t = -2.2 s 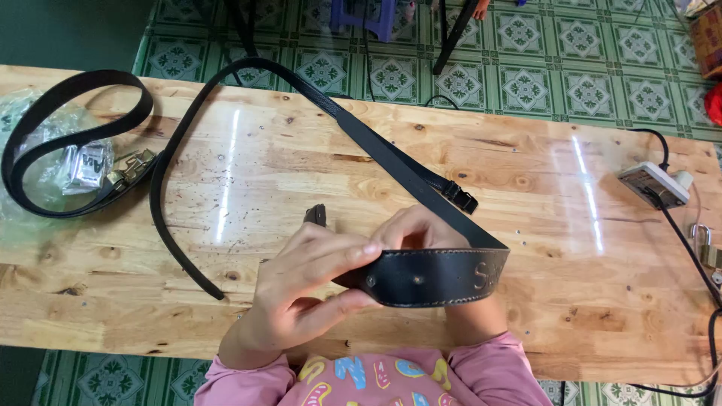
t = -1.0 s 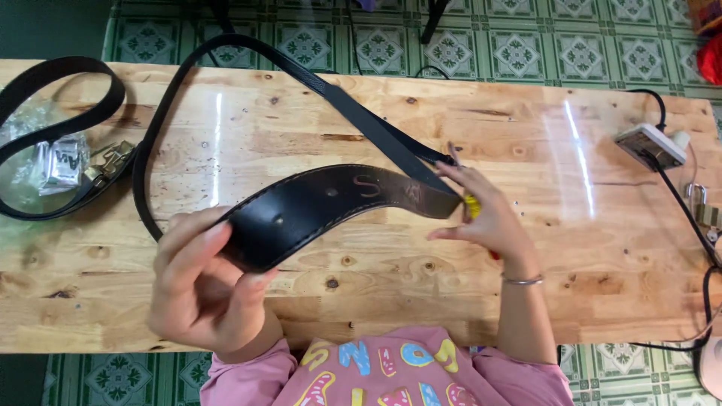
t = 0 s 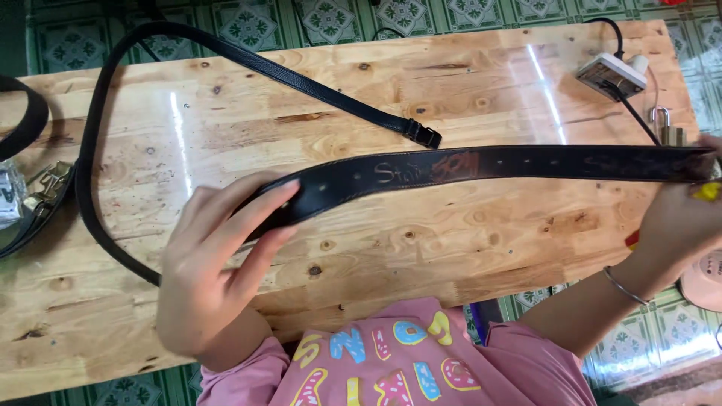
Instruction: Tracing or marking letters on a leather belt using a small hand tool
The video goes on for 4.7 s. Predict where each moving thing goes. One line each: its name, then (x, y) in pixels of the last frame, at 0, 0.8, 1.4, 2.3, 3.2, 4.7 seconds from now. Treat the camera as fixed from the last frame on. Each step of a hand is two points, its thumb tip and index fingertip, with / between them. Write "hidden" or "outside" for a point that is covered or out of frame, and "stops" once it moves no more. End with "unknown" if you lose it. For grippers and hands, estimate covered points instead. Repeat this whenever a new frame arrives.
black leather belt with scratched lettering: (541, 161) (468, 159) (377, 155) (347, 160) (346, 157) (359, 152)
yellow and red screwdriver: (593, 163) (575, 192) (403, 147) (401, 186) (393, 168) (303, 119)
left hand: (285, 225)/(288, 187) (289, 176)/(294, 152) (306, 179)/(309, 158) stops

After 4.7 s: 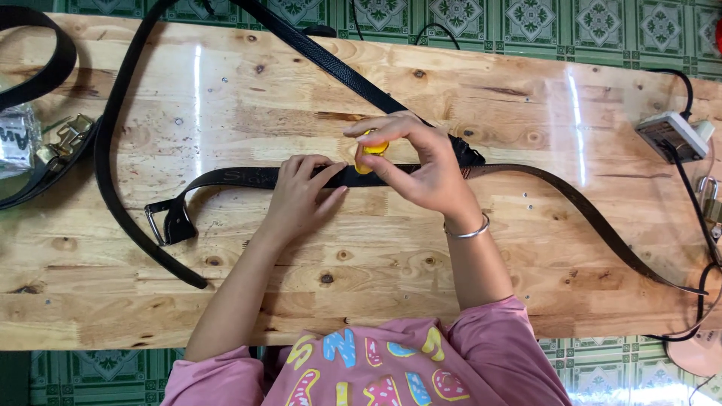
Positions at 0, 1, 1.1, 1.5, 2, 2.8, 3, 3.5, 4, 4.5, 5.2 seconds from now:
black leather belt with scratched lettering: (400, 173) (396, 178) (396, 178) (398, 178) (395, 180) (393, 176) (424, 176) (419, 177) (428, 176) (431, 176) (396, 178)
yellow and red screwdriver: (369, 151) (433, 170) (437, 170) (449, 169) (407, 179) (367, 164) (347, 158) (354, 165) (356, 165) (357, 161) (384, 176)
left hand: (344, 189)/(344, 166) (343, 190)/(344, 167) (344, 191)/(344, 167) (344, 189)/(344, 165) (343, 189)/(333, 154) (341, 191)/(332, 154) (342, 192)/(332, 154) (345, 191)/(333, 158) stops
right hand: (358, 157)/(359, 142) (463, 179)/(452, 148) (466, 178)/(455, 147) (476, 180)/(474, 151) (425, 194)/(424, 161) (366, 169)/(364, 128) (326, 167)/(331, 135) (329, 169)/(335, 145) (347, 167)/(336, 137) (333, 171)/(338, 135) (384, 187)/(369, 159)

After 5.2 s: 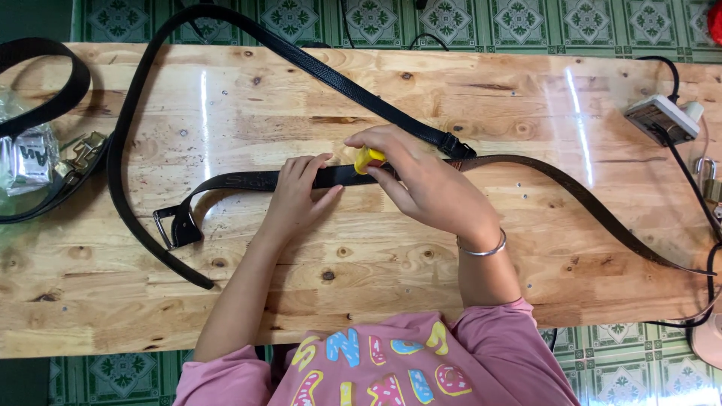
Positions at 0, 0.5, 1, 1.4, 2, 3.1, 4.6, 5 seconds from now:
black leather belt with scratched lettering: (389, 173) (385, 172) (377, 174) (377, 174) (381, 172) (383, 173) (371, 175) (384, 173)
yellow and red screwdriver: (368, 159) (358, 154) (345, 157) (344, 157) (362, 152) (382, 149) (391, 156) (385, 131)
left hand: (338, 188)/(331, 156) (339, 187)/(322, 160) (339, 190)/(318, 168) stops
right hand: (369, 170)/(352, 143) (358, 163)/(339, 128) (346, 168)/(323, 134) (346, 170)/(323, 136) (360, 164)/(339, 129) (381, 154)/(362, 120) (393, 164)/(387, 140) (371, 121)/(394, 106)

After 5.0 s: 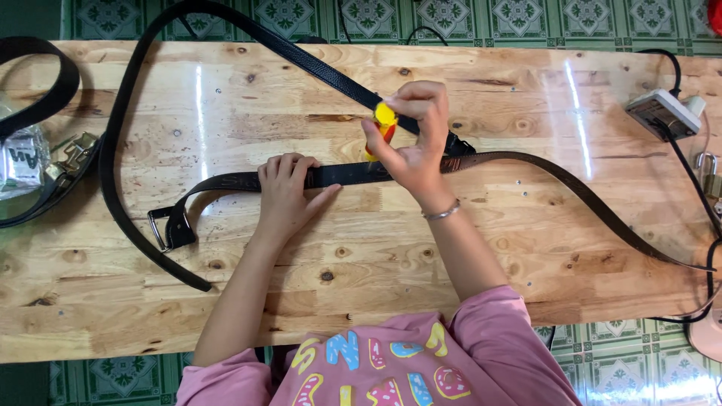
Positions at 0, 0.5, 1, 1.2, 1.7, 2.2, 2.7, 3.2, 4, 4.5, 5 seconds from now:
black leather belt with scratched lettering: (381, 171) (387, 171) (375, 172) (376, 173) (402, 174) (372, 178) (422, 170) (415, 168) (410, 167) stops
yellow and red screwdriver: (381, 130) (386, 127) (390, 127) (382, 135) (474, 119) (545, 175) (516, 155) (501, 161) (500, 139) (501, 162) (478, 154)
left hand: (337, 189)/(317, 168) (336, 188)/(316, 168) (337, 188)/(318, 167) (336, 187)/(325, 166) (318, 189)/(317, 166) (317, 192)/(315, 159) (415, 176)/(417, 160) (417, 176)/(412, 160) stops
right hand: (367, 120)/(391, 104) (365, 122)/(384, 74) (374, 128)/(371, 92) (362, 134)/(368, 98) (470, 107)/(506, 63) (568, 164)/(588, 149) (521, 142)/(540, 123) (492, 150)/(535, 130) (466, 152)/(524, 130) (480, 154)/(512, 149) (469, 165)/(482, 151)

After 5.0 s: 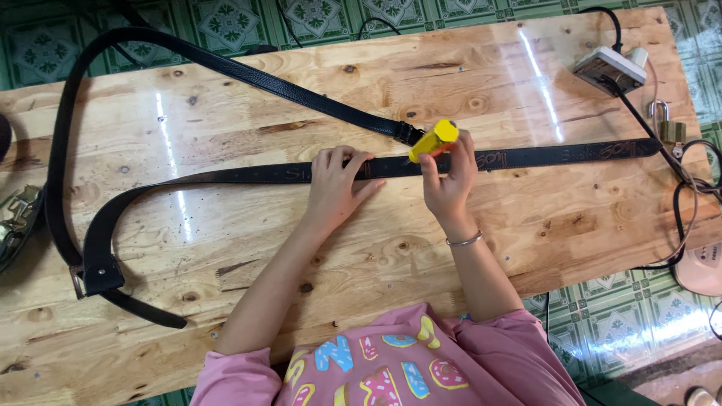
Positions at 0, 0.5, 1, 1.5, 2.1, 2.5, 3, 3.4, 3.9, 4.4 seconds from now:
yellow and red screwdriver: (431, 142) (436, 151) (424, 135) (428, 133) (429, 130) (430, 146) (432, 155) (429, 149) (431, 140) (452, 135)
right hand: (423, 156)/(435, 139) (434, 164)/(441, 145) (414, 150)/(436, 122) (396, 149)/(425, 122) (414, 152)/(436, 123) (403, 149)/(440, 120) (415, 159)/(441, 131) (403, 148)/(435, 127) (409, 145)/(454, 124) (446, 137)/(473, 108)

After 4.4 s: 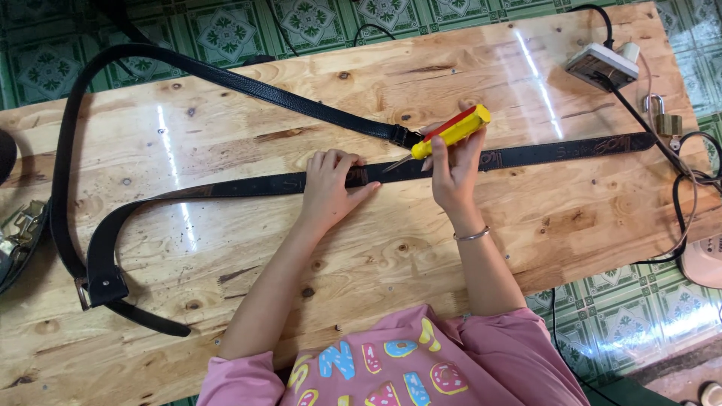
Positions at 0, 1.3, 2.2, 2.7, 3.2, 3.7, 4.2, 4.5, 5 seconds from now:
yellow and red screwdriver: (444, 135) (461, 126) (478, 123) (456, 132) (460, 130) (465, 131) (472, 129) stops
right hand: (440, 138)/(465, 108) (459, 127)/(478, 100) (490, 117)/(503, 93) (448, 134)/(473, 103) (455, 130)/(482, 98) (464, 132)/(495, 102) (470, 129)/(496, 98) stops

